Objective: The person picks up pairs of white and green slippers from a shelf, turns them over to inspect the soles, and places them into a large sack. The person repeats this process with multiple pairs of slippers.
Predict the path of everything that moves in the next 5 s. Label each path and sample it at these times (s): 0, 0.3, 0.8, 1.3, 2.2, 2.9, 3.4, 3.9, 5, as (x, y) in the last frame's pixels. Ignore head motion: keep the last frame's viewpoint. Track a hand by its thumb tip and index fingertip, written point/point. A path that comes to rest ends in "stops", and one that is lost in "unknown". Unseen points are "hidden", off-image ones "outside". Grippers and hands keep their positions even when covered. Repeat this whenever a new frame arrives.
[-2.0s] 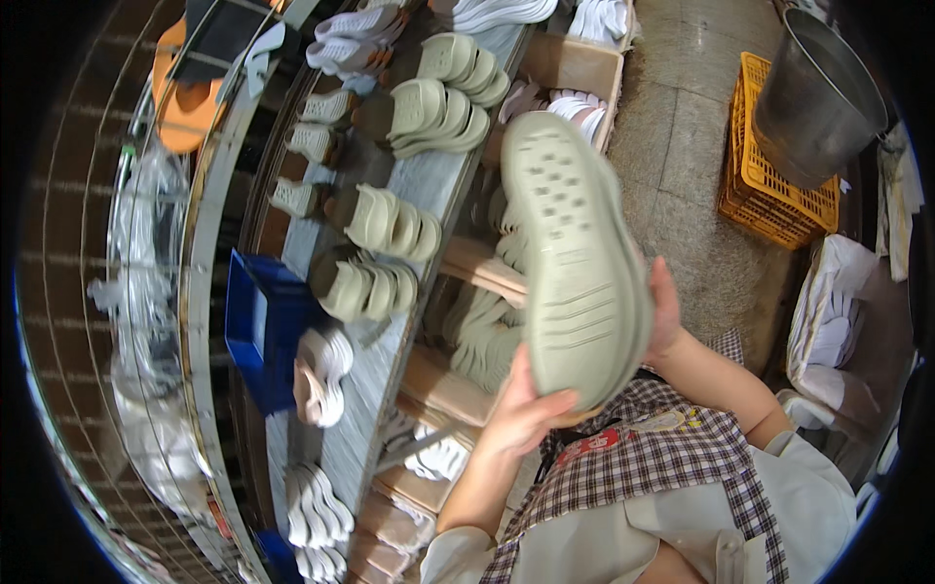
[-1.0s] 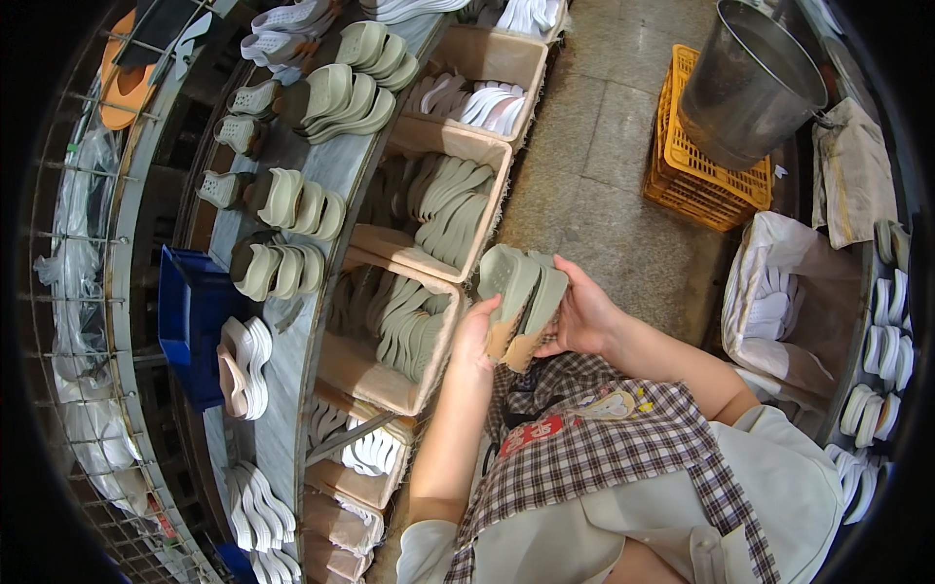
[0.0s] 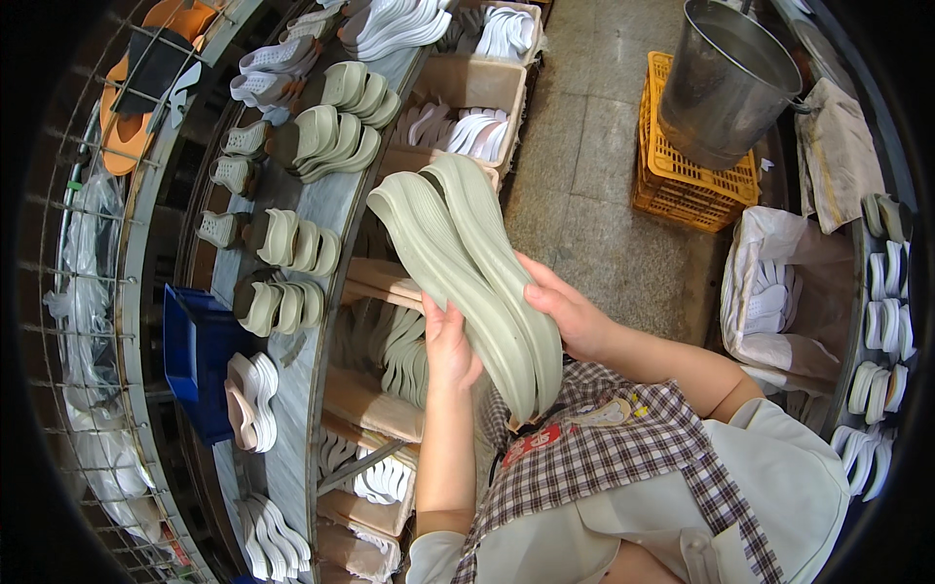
pair of green soles with tan tread: (475, 285) (472, 281) (460, 277) (463, 277) (462, 294) (383, 349) (386, 359) (383, 359) (400, 341)
left hand: (456, 295)/(439, 263) (457, 301)/(437, 265) (460, 311)/(425, 274) (458, 313)/(433, 278) (453, 300)/(447, 279) (376, 338)/(401, 276) (389, 360)/(404, 312) (382, 349)/(400, 315) (243, 295)/(254, 284)
right hand: (523, 287)/(496, 256) (527, 307)/(506, 258) (528, 318)/(504, 271) (531, 330)/(503, 269) (525, 319)/(498, 290) (596, 239)/(527, 256) (457, 387)/(420, 359) (428, 342)/(410, 310) (409, 354)/(418, 299)

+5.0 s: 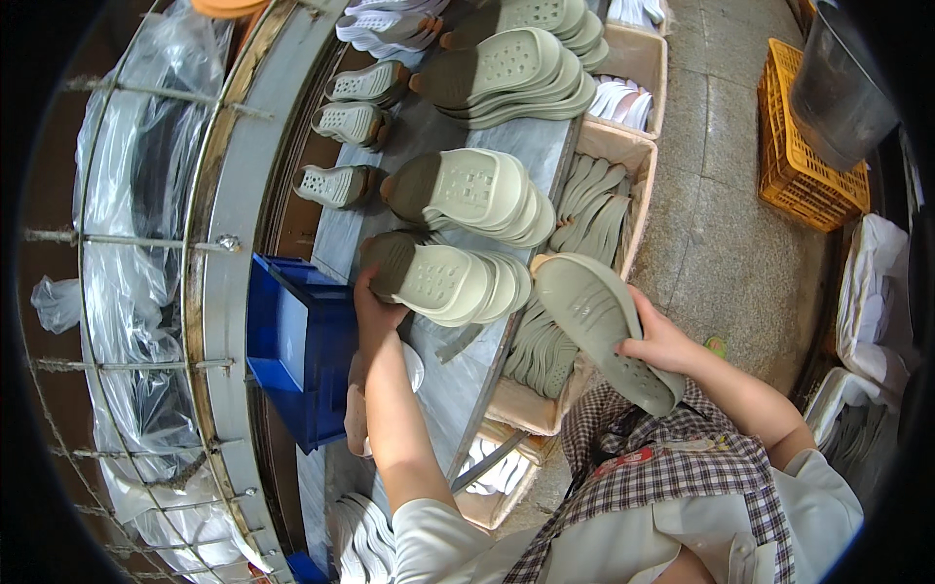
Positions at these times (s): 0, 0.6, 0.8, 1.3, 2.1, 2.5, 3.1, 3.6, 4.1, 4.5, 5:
pair of green soles with tan tread: (606, 333) (725, 345) (742, 357) (627, 373) (572, 382) (575, 379) (506, 339) (451, 320) hidden hidden hidden
stack of green shoe soles: (443, 282) (590, 336) (616, 327) (475, 328) (476, 321) (477, 306) hidden hidden hidden hidden hidden
left hand: (374, 267)/(387, 253) (525, 359)/(481, 339) (575, 332)/(528, 312) (458, 316)/(444, 293) (462, 319)/(477, 299) (484, 322)/(465, 306) (517, 350)/(487, 348) (449, 330)/(432, 327) (537, 349)/(516, 346) (574, 294)/(554, 264) (345, 194)/(348, 195)
right hand: (623, 349)/(627, 283) (738, 360)/(738, 304) (753, 371)/(759, 325) (642, 393)/(642, 356) (595, 395)/(588, 370) (593, 392)/(589, 367) (558, 355)/(570, 315) (592, 347)/(595, 340) (624, 356)/(621, 342) (693, 354)/(693, 351) (714, 328)/(715, 327)

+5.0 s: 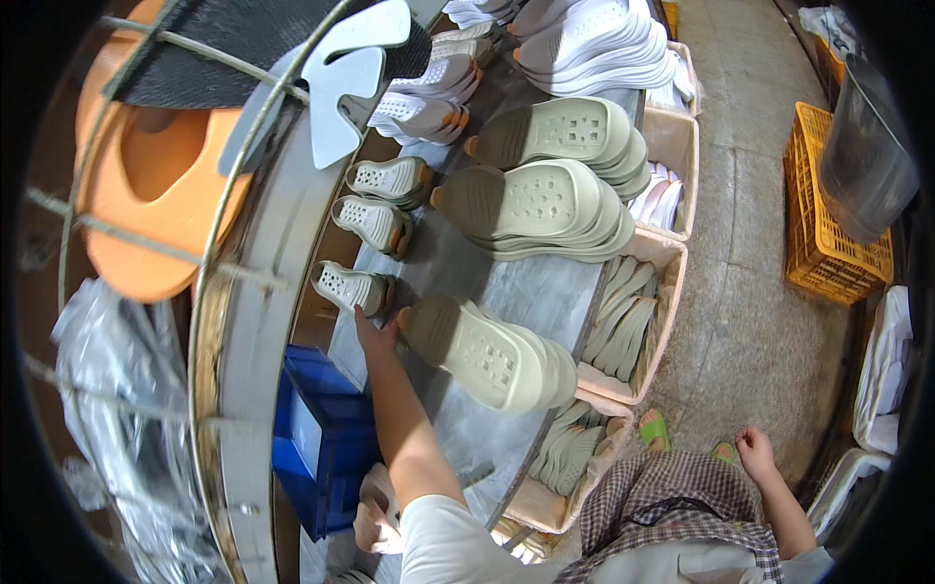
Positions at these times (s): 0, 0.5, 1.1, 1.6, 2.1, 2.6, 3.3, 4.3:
pair of green soles with tan tread: (354, 289) (338, 298) (796, 488) (746, 490) (744, 506) (759, 509) (760, 505) (702, 583)
left hand: (366, 304)/(369, 301) (336, 371)/(349, 356) (735, 553)/(740, 497) (710, 472)/(721, 466) (721, 491)/(714, 458) (733, 509)/(714, 464) (726, 522)/(709, 475) (692, 570)/(713, 566)
right hand: (739, 443)/(739, 441) (699, 417)/(697, 402) (816, 476)/(780, 459) (793, 456)/(740, 480) (785, 476)/(743, 478) (791, 536)/(782, 484) (772, 540)/(773, 504) (827, 522)/(803, 482)

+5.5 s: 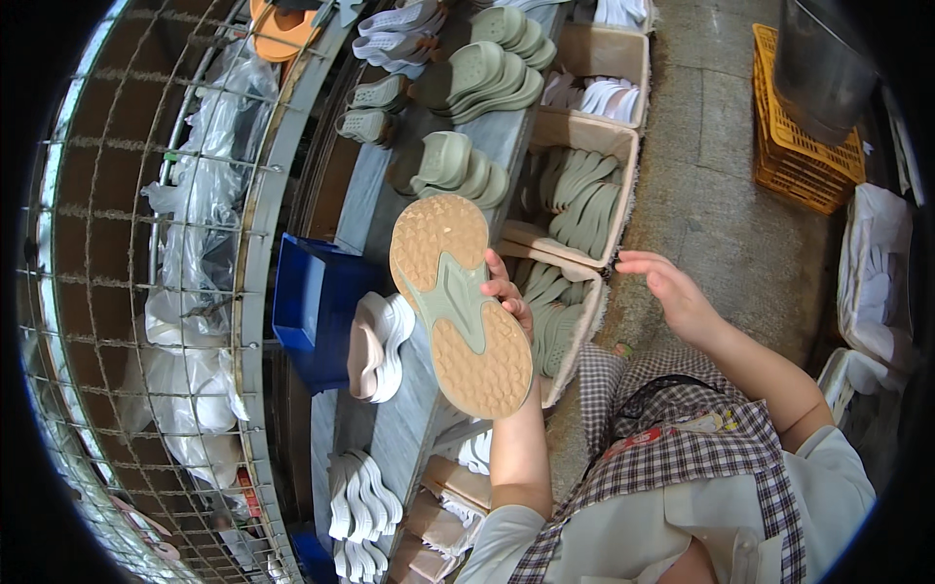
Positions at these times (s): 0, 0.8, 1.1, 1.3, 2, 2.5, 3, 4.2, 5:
pair of green soles with tan tread: (460, 307) (396, 286) (385, 268) (373, 230) (444, 212) (670, 431) (667, 449) (426, 277) (436, 286)
stack of green shoe soles: (453, 171) (453, 171) (453, 171) (453, 171) (525, 221) (695, 365) (684, 379) (477, 301) (470, 316)
left hand: (452, 304)/(481, 249) (402, 279)/(424, 235) (382, 258)/(413, 219) (347, 217)/(385, 187) (435, 210)/(439, 193) (575, 366)/(600, 301) (598, 432)/(603, 409) (437, 314)/(430, 300) (431, 306)/(428, 296)
right hand: (645, 275)/(621, 270) (574, 250)/(561, 256) (559, 234)/(553, 227) (530, 203)/(540, 174) (568, 201)/(539, 211) (741, 322)/(712, 333) (712, 304)/(676, 328) (573, 332)/(576, 324) (577, 334)/(575, 326)

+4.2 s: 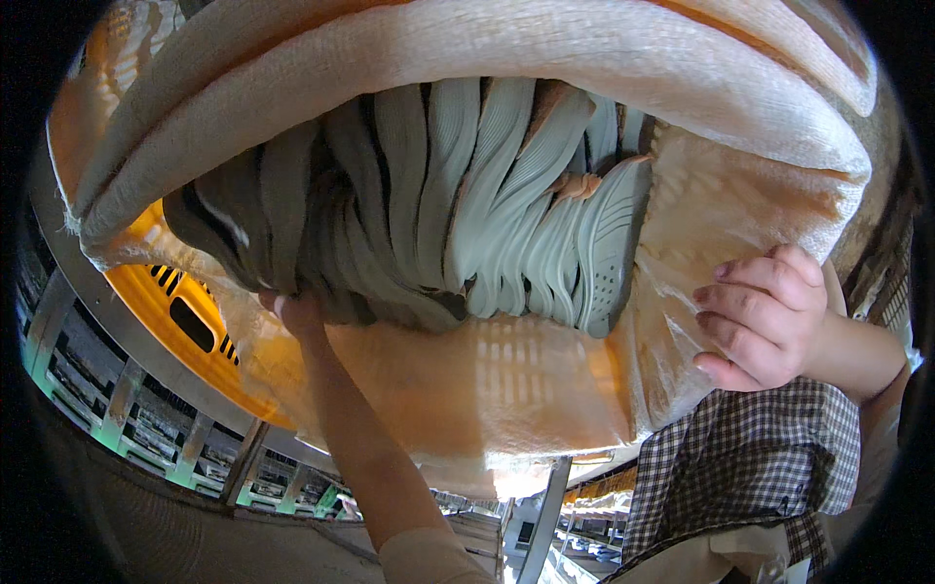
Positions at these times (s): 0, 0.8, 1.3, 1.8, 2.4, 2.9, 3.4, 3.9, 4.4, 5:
pair of green soles with tan tread: (241, 226) (252, 255) hidden hidden hidden hidden hidden hidden hidden hidden
stack of green shoe soles: (351, 197) (352, 252) hidden hidden hidden hidden hidden hidden hidden hidden
left hand: (300, 278)/(270, 269) (272, 302)/(253, 287) (340, 418)/(315, 427) unknown
right hand: (712, 347)/(718, 316) (725, 349)/(721, 330) (696, 407)/(692, 396) (888, 399)/(890, 386) unknown

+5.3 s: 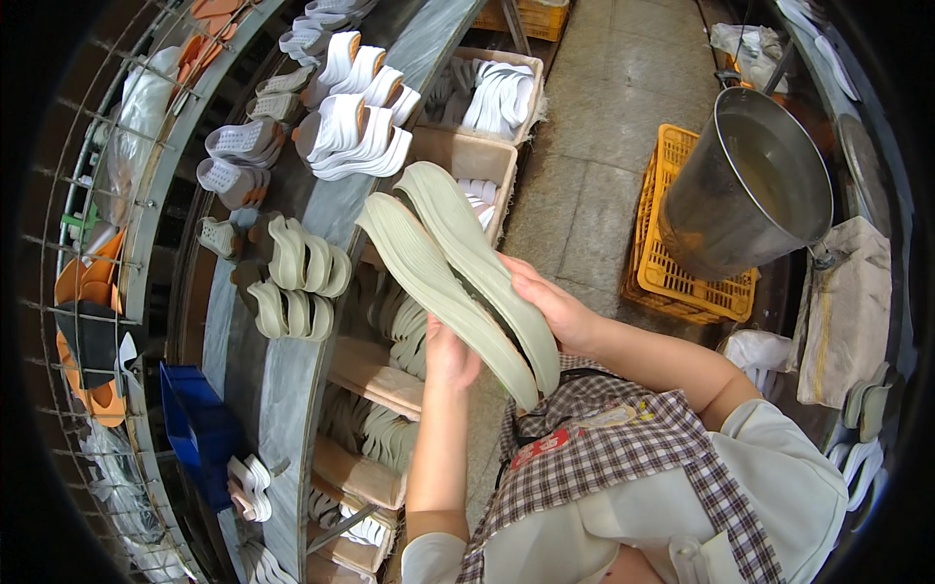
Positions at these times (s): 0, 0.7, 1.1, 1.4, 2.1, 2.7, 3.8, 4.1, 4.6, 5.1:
pair of green soles with tan tread: (465, 282) (464, 275) (449, 271) (443, 278) (468, 302) (405, 325) (445, 297) (473, 279) (480, 313) (511, 316)
stack of green shoe soles: (288, 312) (288, 312) (288, 312) (288, 312) (288, 312) (288, 312) (288, 312) (288, 312) (288, 332) (325, 414)
left hand: (460, 299)/(456, 276) (452, 294)/(438, 265) (455, 301)/(443, 274) (453, 302)/(439, 271) (452, 310)/(455, 285) (391, 345)/(451, 272) (452, 293)/(444, 269) (379, 327)/(328, 307) (236, 302)/(253, 300) (267, 441)/(270, 426)
right hand: (510, 274)/(478, 255) (507, 286)/(482, 261) (526, 328)/(492, 274) (527, 324)/(492, 274) (537, 314)/(507, 291) (607, 252)/(552, 256) (483, 312)/(483, 263) (492, 304)/(489, 268) (508, 335)/(501, 300) (530, 335)/(523, 311)

